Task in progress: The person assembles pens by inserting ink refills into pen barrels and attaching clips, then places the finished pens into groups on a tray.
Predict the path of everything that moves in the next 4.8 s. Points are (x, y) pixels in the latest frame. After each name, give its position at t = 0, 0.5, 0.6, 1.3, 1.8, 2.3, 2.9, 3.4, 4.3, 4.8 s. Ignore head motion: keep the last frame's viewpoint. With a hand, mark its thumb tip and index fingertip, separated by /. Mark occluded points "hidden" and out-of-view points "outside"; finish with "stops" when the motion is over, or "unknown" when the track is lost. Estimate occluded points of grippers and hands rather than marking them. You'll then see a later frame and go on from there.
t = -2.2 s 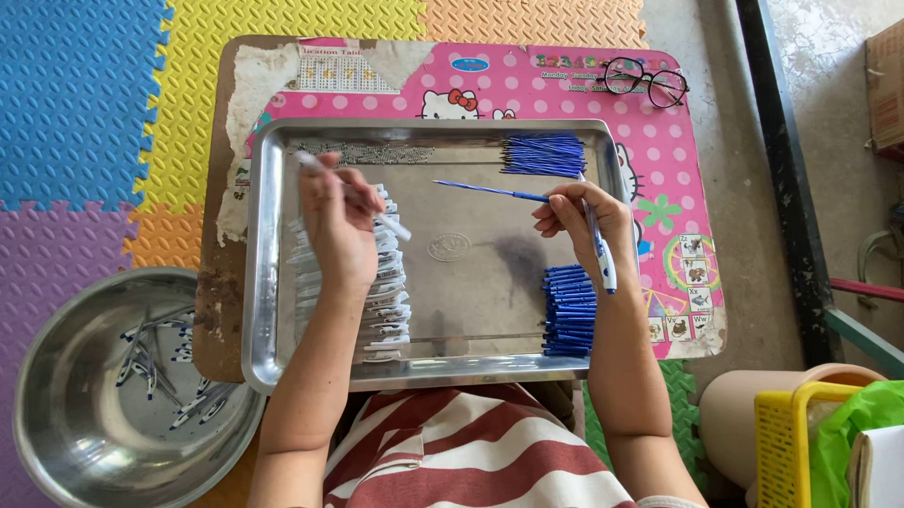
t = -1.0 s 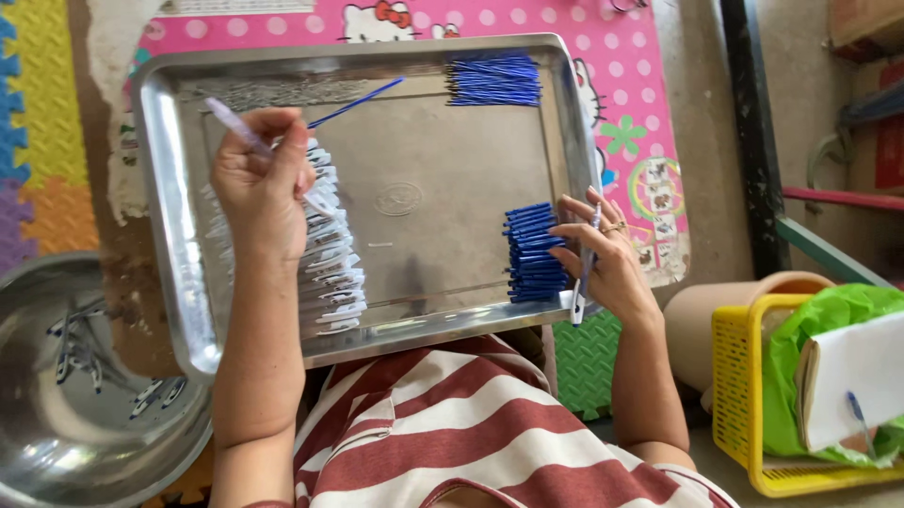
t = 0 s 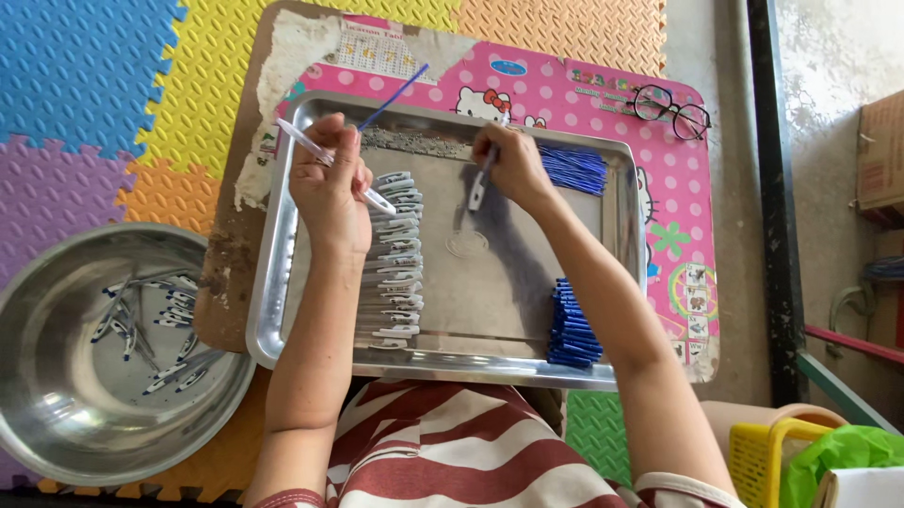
white and blue retractable pen: (483, 179) (492, 173) (489, 184) (591, 174) (476, 228) (559, 324) (440, 266) (432, 278) (579, 267) (613, 229)
clear pen barrel with white clip: (335, 167) (383, 156) (394, 161) (396, 180) (404, 186) (436, 215) hidden hidden hidden hidden
thin blue ink refill: (391, 97) (440, 151) (446, 163) (565, 162) hidden hidden hidden hidden hidden hidden
clear pen barrel with white clip: hidden hidden hidden hidden hidden hidden hidden hidden (407, 200) (535, 256)
blue pen plunger: hidden hidden hidden hidden hidden hidden hidden hidden (480, 239) (498, 210)
left hand: (352, 132)/(340, 122) (421, 156)/(408, 139) (436, 165)/(422, 144) (373, 141)/(394, 124) (386, 161)/(391, 138) (67, 203)/(59, 171) (219, 347)/(184, 341) (225, 355)/(226, 332) (412, 202)/(366, 170) (522, 263)/(525, 231)
right hand: (474, 158)/(475, 151) (461, 152)/(457, 136) (461, 161)/(458, 155) (579, 158)/(582, 152) (441, 214)/(434, 197) (465, 298)/(456, 287) (434, 251)/(423, 246) (412, 258)/(403, 249) (531, 237)/(519, 222) (554, 206)/(554, 179)

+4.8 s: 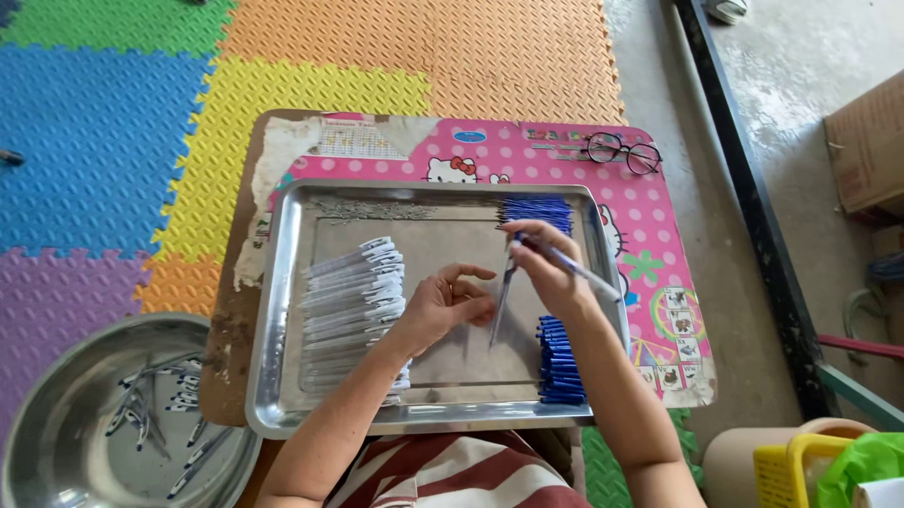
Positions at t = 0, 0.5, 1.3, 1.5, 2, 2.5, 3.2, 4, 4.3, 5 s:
white and blue retractable pen: (568, 262) (583, 296) (565, 300) (536, 336) (556, 286) (617, 253) (636, 392) (568, 339) (509, 301) (502, 312)
clear pen barrel with white clip: (503, 296) (479, 288) (484, 295) (477, 290) (495, 309) (502, 362) (478, 335) (483, 342) (455, 260) (373, 257)
blue pen plunger: (457, 259) (471, 236) (481, 247) (474, 247) (509, 273) (566, 241) (592, 352) hidden hidden hidden
thin blue ink refill: hidden hidden hidden hidden hidden (528, 315) (496, 276) (515, 293) (486, 271) (471, 288)
left hand: (492, 304)/(492, 275) (487, 304)/(482, 278) (489, 308)/(487, 282) (483, 304)/(477, 281) (499, 325)/(499, 304) (503, 373)/(531, 308) (479, 340)/(492, 269) (486, 348)/(511, 286) (438, 268)/(459, 245) (380, 248)/(395, 248)
right hand: (512, 248)/(509, 225) (543, 255)/(519, 240) (494, 287)/(494, 284) (483, 296)/(481, 288) (506, 266)/(508, 270) (584, 216)/(565, 223) (599, 357)/(594, 354) (538, 305)/(536, 283) (479, 280)/(472, 261) (477, 296)/(464, 288)

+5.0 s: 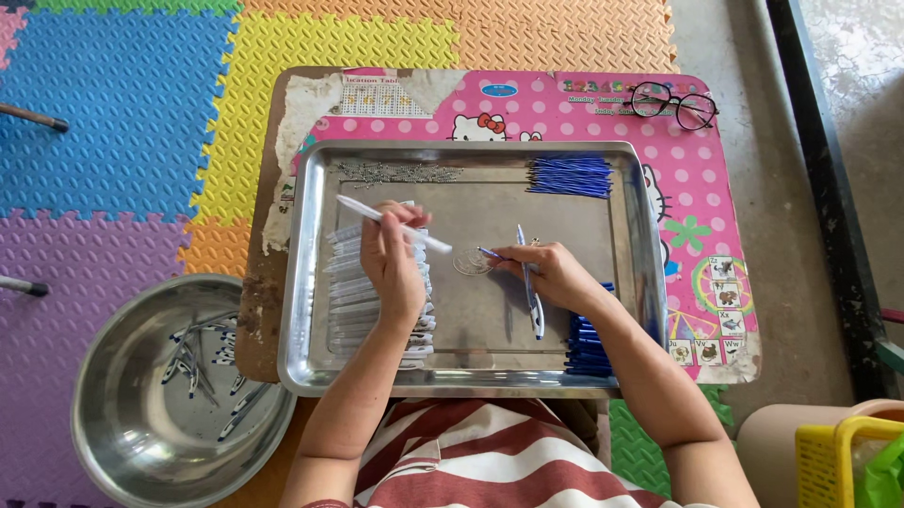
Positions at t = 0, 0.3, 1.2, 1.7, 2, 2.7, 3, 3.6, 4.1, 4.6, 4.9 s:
white and blue retractable pen: (530, 282) (540, 272) (577, 205) (603, 171) (636, 185) (608, 226) (584, 227) (594, 235) (597, 236) (585, 266) (585, 266)
clear pen barrel with white clip: (394, 224) (495, 250) (336, 182) (350, 266) (372, 269) hidden hidden hidden hidden hidden hidden
thin blue ink refill: (497, 257) (521, 242) (570, 180) hidden hidden hidden hidden hidden hidden hidden hidden
clear pen barrel with white clip: hidden hidden hidden hidden hidden hidden hidden (245, 272) (473, 232) (498, 261) (501, 267)
blue pen plunger: hidden hidden hidden hidden hidden hidden hidden hidden (487, 175) (502, 202) (502, 209)
left hand: (401, 215)/(417, 215) (492, 259)/(497, 245) (336, 166)/(347, 155) (356, 276)/(344, 265) (365, 276)/(361, 268) (222, 365)/(176, 342) (262, 356)/(250, 344) (277, 313)/(281, 265) (475, 241)/(479, 213) (492, 265)/(512, 243) (496, 271)/(511, 244)
right hand: (503, 266)/(490, 257) (533, 253)/(514, 242) (590, 188)/(580, 177) (613, 138)/(587, 136) (611, 181)/(569, 183) (589, 214)/(570, 200) (558, 217)/(546, 207) (560, 223)/(551, 211) (543, 237)/(548, 216) (521, 259)/(533, 247) (518, 260)/(533, 251)

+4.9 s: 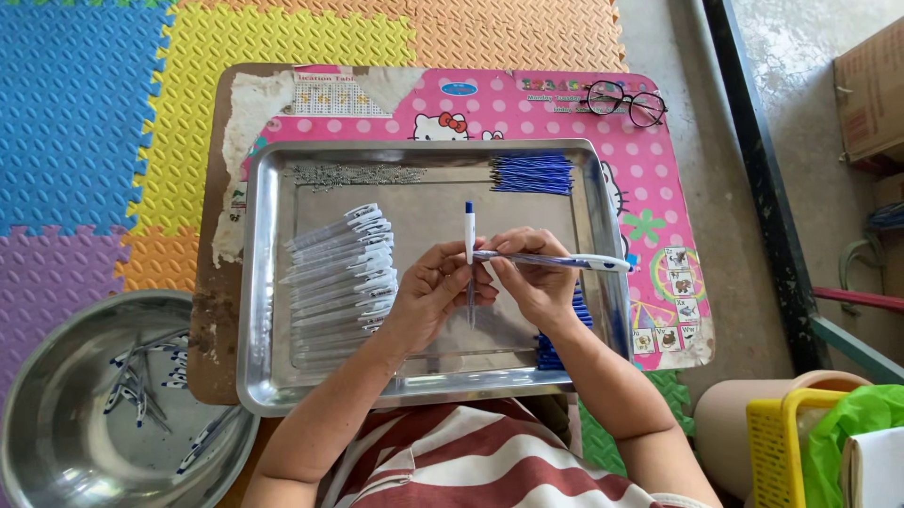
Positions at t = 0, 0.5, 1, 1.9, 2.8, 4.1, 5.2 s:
white and blue retractable pen: (554, 261) (530, 235) (542, 240) (563, 247) (642, 211) (602, 325) (551, 249)
clear pen barrel with white clip: (470, 265) (470, 273) (464, 268) (483, 255) (469, 314) (449, 293) (422, 261)
blue pen plunger: (469, 207) (476, 210) (469, 205) (504, 217) (576, 194) (573, 293) hidden
thin blue ink refill: hidden hidden hidden hidden (538, 243) (507, 201) (522, 216)
left hand: (466, 270)/(479, 242) (474, 279)/(476, 254) (474, 273)/(474, 250) (477, 269)/(497, 251) (490, 297)/(513, 272) (456, 262)/(476, 233) (443, 237)/(443, 207)
right hand: (487, 258)/(502, 249) (504, 247)/(502, 241) (494, 249)/(505, 241) (516, 219)/(504, 211) (600, 170)/(583, 169) (582, 291)/(579, 289) (520, 222)/(511, 214)

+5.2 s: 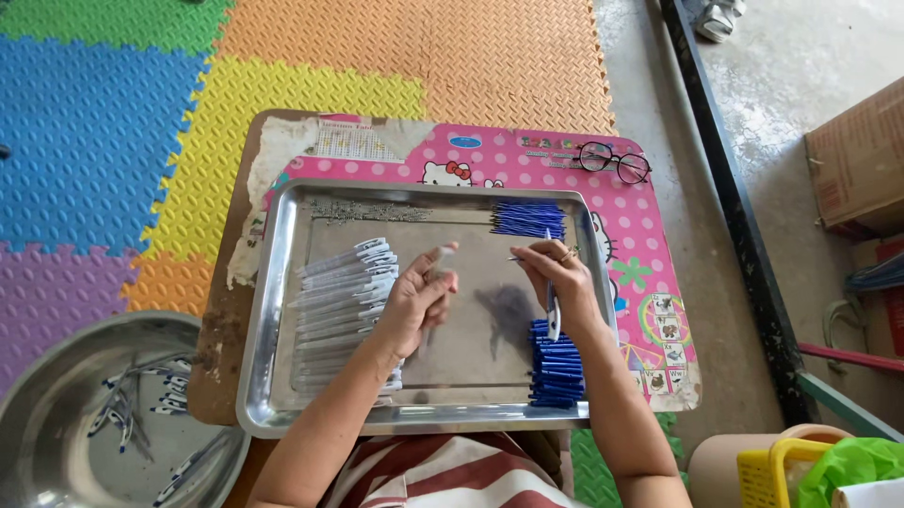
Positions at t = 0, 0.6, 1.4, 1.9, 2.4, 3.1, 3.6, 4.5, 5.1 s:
white and blue retractable pen: (551, 289) (528, 296) (527, 234) (529, 273) (517, 303) (519, 300) (531, 305) (532, 325) (537, 325)
clear pen barrel with white clip: (432, 294) (382, 230) (353, 247) (349, 252) (353, 250) (339, 254) (329, 256) stops
thin blue ink refill: (525, 258) (508, 271) (516, 214) hidden hidden hidden hidden hidden hidden
left hand: (452, 274)/(453, 247) (393, 237)/(390, 228) (371, 253)/(380, 242) (374, 267)/(378, 256) (369, 259)/(376, 249) (379, 267)/(364, 233) (60, 335)/(22, 331) (230, 384)/(206, 375) (216, 415)/(179, 420)
right hand: (523, 263)/(515, 256) (505, 273)/(501, 272) (519, 212)/(516, 207) (499, 259)/(493, 251) (485, 286)/(481, 279) (488, 287)/(482, 278) (497, 291)/(489, 278) (500, 312)/(496, 303) (506, 311)/(498, 300)

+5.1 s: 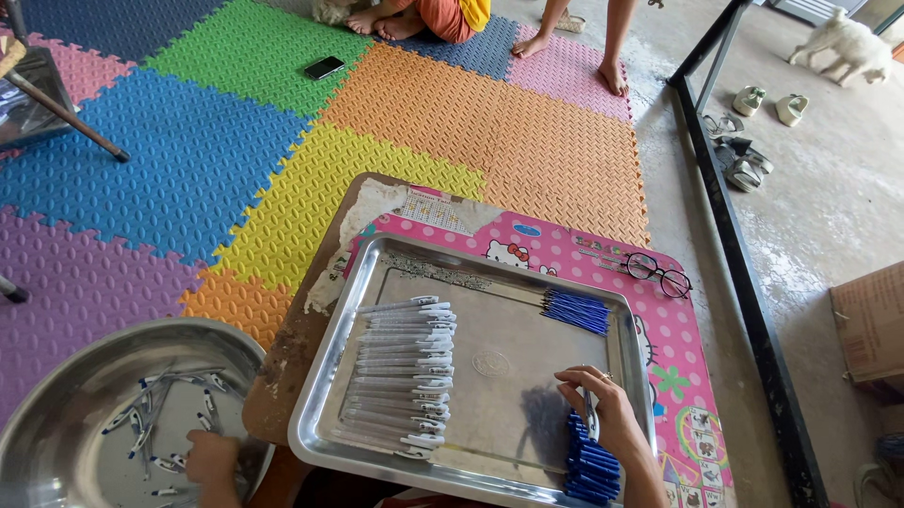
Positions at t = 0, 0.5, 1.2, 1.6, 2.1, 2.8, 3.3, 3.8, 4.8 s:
white and blue retractable pen: (589, 409) (603, 402) (616, 381) (632, 377) (606, 362) (592, 356) (608, 388) (605, 367) (653, 367)
clear pen barrel with white clip: hidden (115, 359) (551, 386) (543, 368) (547, 371) (545, 374) (539, 369) (544, 389) (531, 396)
blue pen plunger: hidden (63, 325) (575, 345) (543, 320) (550, 325) (549, 324) (542, 313) (571, 350) (612, 317)
left hand: (233, 443)/(197, 440) (125, 366)/(99, 352) (555, 378)/(559, 369) (544, 367)/(553, 339) (549, 385)/(558, 348) (544, 382)/(552, 349) (543, 374)/(547, 342) (552, 396)/(566, 378) (537, 390)/(559, 336)
right hand: (560, 390)/(552, 378) (586, 386)/(557, 366) (589, 342)/(576, 329) (588, 361)/(595, 360) (579, 361)/(575, 361) (572, 359)/(564, 357) (554, 365)/(562, 360) (580, 347)/(565, 344) (626, 332)/(626, 323)

